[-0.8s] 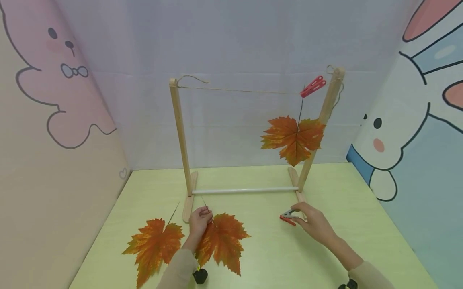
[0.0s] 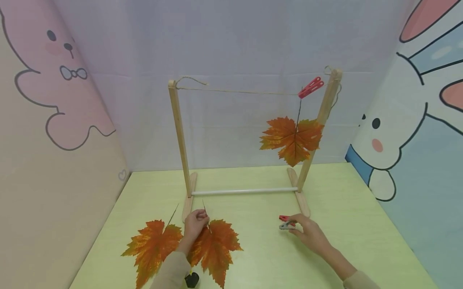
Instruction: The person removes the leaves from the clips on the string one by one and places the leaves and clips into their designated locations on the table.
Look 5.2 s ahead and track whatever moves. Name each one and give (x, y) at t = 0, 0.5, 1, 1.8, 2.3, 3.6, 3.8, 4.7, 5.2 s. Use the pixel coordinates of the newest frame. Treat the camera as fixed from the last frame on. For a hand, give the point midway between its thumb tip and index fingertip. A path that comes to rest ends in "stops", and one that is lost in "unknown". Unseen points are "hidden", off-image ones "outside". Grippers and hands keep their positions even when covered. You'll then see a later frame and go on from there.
left hand: (206, 215) (205, 215) (205, 216) (204, 215) (201, 208) (210, 183) (212, 180) (234, 159) (247, 145)
right hand: (288, 226) (287, 230) (290, 233) (291, 236) (291, 236) (295, 210) (297, 203) (299, 171) (297, 148)

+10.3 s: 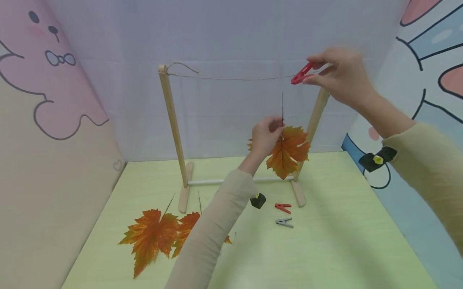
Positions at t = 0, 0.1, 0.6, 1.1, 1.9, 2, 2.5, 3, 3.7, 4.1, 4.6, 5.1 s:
orange maple leaf: (285, 150) (285, 151) (273, 154) (258, 161) (243, 174) (242, 175) (237, 182) (233, 191) (234, 199) (235, 204) (235, 211) (237, 212)
red clothespin with looped handles: (302, 73) (300, 80) (298, 98) (294, 124) (295, 159) (295, 161) (296, 171) (296, 181) (296, 197) (299, 204) (299, 210) (299, 214)
left hand: (283, 124) (283, 125) (267, 130) (251, 138) (234, 155) (233, 158) (226, 166) (219, 176) (216, 182) (216, 188) (215, 196) (216, 197)
right hand: (304, 70) (302, 78) (299, 99) (297, 126) (296, 160) (296, 161) (298, 171) (297, 181) (297, 197) (298, 203) (299, 209) (298, 212)

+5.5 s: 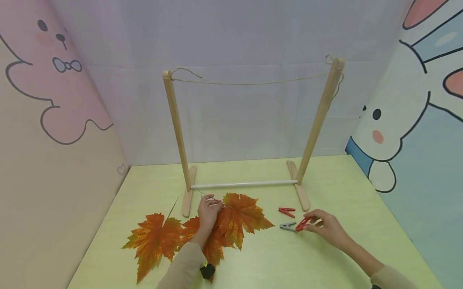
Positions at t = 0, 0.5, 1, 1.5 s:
red clothespin with looped handles: (302, 225) (293, 230) (290, 234) (286, 238)
right hand: (302, 222) (293, 228) (290, 232) (287, 239)

